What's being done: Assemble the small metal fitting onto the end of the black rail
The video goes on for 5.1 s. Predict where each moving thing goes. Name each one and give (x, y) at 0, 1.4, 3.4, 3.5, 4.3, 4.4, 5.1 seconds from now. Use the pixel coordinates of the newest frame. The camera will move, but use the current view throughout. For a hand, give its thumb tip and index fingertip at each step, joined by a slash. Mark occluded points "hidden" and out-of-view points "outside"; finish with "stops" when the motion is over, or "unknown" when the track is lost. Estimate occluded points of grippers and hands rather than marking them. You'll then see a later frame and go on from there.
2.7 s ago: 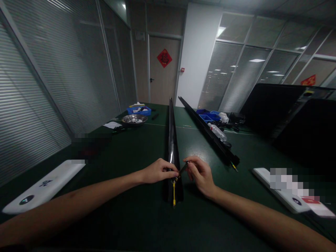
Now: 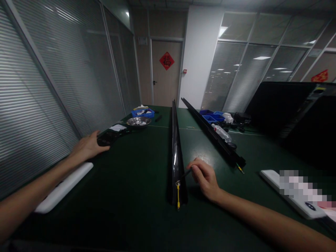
black smartphone: (100, 145) (125, 170) hidden (102, 148) stops
left hand: (109, 144)/(97, 132) (131, 175)/(130, 154) unknown
right hand: (193, 167)/(187, 171) (196, 169)/(194, 178) (194, 163)/(189, 166) (193, 163)/(188, 166) (188, 167)/(186, 165) (187, 168)/(185, 166) (187, 169)/(184, 175)

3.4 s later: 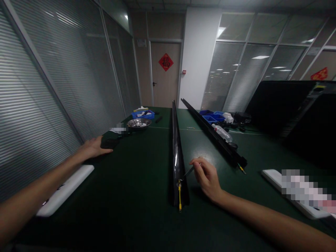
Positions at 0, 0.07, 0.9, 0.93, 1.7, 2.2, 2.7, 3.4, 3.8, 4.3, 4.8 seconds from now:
right hand: (195, 164)/(190, 167) (194, 164)/(189, 168) (189, 168)/(187, 166) (189, 169)/(186, 167) (188, 171)/(185, 176) (188, 170)/(186, 176) (188, 169)/(186, 176) (188, 168)/(185, 174) (187, 169)/(185, 173) (185, 172)/(186, 175) (186, 171)/(187, 177)

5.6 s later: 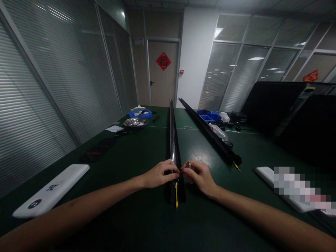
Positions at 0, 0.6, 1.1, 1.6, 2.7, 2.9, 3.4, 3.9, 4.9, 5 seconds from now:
left hand: (180, 177)/(181, 178) (181, 179)/(179, 182) (181, 178)/(179, 182) (181, 177)/(178, 183) (179, 177)/(180, 179) (178, 172)/(179, 176) (173, 171)/(179, 175) (176, 176)/(176, 179) stops

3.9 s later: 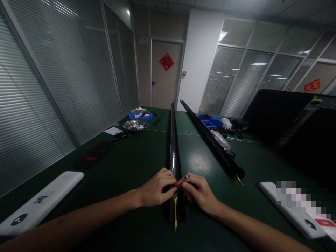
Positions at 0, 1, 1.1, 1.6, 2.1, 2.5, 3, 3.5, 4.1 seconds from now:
small metal wrench: (185, 178) (188, 179) (189, 177) (191, 179) (190, 178) (190, 177) (190, 176) (190, 176) (194, 178)
left hand: (177, 190)/(177, 193) (179, 192)/(179, 194) (179, 191)/(179, 193) (180, 190)/(181, 193) (178, 186)/(180, 192) (174, 186)/(180, 191) (174, 185)/(176, 192) (175, 184)/(181, 188) (172, 184)/(181, 183)
right hand: (183, 184)/(178, 188) (185, 183)/(180, 188) (185, 182)/(180, 187) (185, 182)/(182, 186) (185, 182)/(182, 186) (185, 180)/(181, 184) stops

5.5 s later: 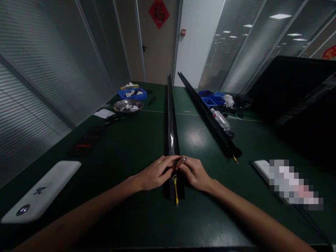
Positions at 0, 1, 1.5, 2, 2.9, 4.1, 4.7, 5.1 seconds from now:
small metal wrench: (183, 161) (185, 164) (186, 166) (186, 165) (188, 168) (185, 163) stops
left hand: (173, 169)/(182, 158) (173, 171)/(183, 163) (173, 171)/(182, 164) (173, 172)/(182, 165) (173, 173)/(181, 168) (178, 175)/(177, 175) stops

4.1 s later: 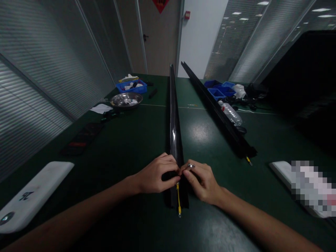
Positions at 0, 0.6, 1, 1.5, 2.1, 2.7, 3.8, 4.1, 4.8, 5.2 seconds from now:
right hand: (185, 172)/(181, 178) (186, 172)/(182, 179) (186, 173)/(183, 180) (185, 173)/(181, 180) (186, 172)/(179, 170) (187, 174)/(183, 174) stops

